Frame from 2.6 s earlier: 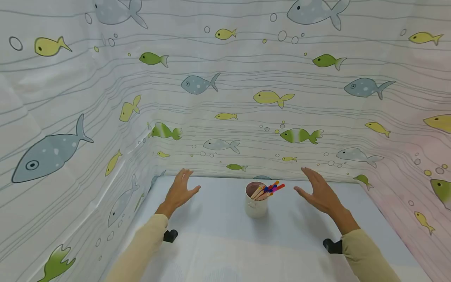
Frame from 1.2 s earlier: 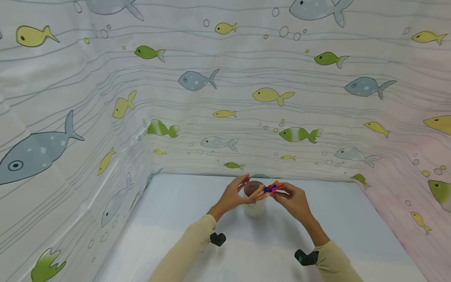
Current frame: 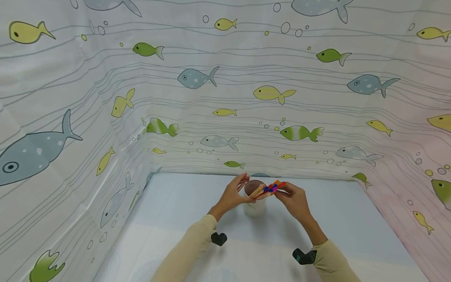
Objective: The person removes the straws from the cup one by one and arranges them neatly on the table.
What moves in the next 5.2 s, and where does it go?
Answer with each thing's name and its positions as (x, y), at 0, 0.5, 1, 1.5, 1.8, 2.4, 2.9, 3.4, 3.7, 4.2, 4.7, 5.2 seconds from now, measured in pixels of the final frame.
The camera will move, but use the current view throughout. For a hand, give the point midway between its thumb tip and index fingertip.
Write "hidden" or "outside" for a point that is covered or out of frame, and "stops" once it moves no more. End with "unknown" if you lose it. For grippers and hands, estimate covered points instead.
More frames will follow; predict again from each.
red straw: (277, 187) (279, 180) (288, 169) (291, 177) (288, 192) (284, 212) (282, 220) (282, 223) stops
right hand: (271, 191) (279, 179) (290, 162) (292, 163) (288, 173) (281, 192) (278, 201) (276, 205) (275, 205) (280, 197) (281, 178) (268, 189)

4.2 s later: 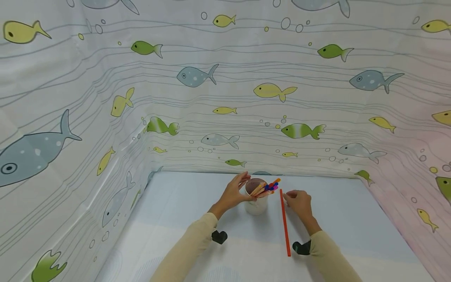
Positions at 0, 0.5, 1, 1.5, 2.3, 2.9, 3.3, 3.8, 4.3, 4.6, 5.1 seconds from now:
orange straw: (276, 182) (276, 182) (276, 182) (275, 181) (265, 182) (269, 182) (271, 179) (280, 167) (293, 158) (294, 171) (291, 197)
right hand: (281, 196) (282, 176) (269, 188) (268, 190) (261, 188) (263, 188) (266, 179) (276, 166) (291, 155) (292, 163) (288, 186)

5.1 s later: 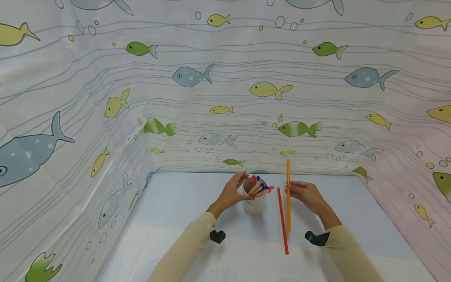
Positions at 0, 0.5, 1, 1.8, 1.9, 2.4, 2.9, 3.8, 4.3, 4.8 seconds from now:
orange straw: (288, 196) (290, 211) (288, 216) stops
right hand: (285, 185) (286, 199) (283, 203) (281, 208) (281, 208) (282, 207) (283, 191) (265, 187) (262, 196) (263, 195)

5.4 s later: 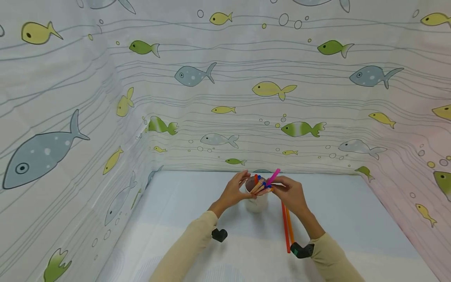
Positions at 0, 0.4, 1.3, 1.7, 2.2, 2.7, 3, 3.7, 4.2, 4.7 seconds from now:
pink straw: (269, 181) (276, 171) (294, 173) (293, 191) (292, 207) (290, 212) (289, 213) (285, 214) (280, 220) (280, 220)
right hand: (267, 185) (275, 171) (294, 168) (293, 181) (290, 197) (288, 204) (287, 206) (289, 208) (290, 202) (282, 190)

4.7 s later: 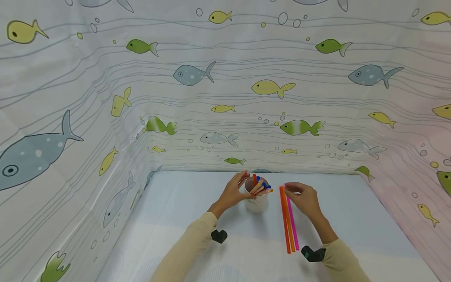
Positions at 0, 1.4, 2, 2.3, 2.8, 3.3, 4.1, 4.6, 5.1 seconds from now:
orange straw: (269, 191) (267, 191) (268, 183) (271, 177) (282, 168) (296, 163) (297, 191) (297, 205) (295, 212)
right hand: (281, 189) (261, 193) (264, 187) (269, 178) (285, 163) (296, 160) (294, 179) (293, 193) (292, 199)

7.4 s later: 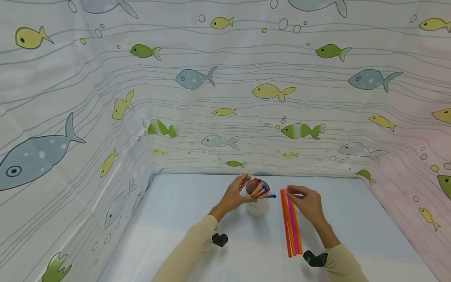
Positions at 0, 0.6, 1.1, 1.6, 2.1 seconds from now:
right hand: (284, 192) (268, 197) (263, 199) (263, 199) (265, 195)

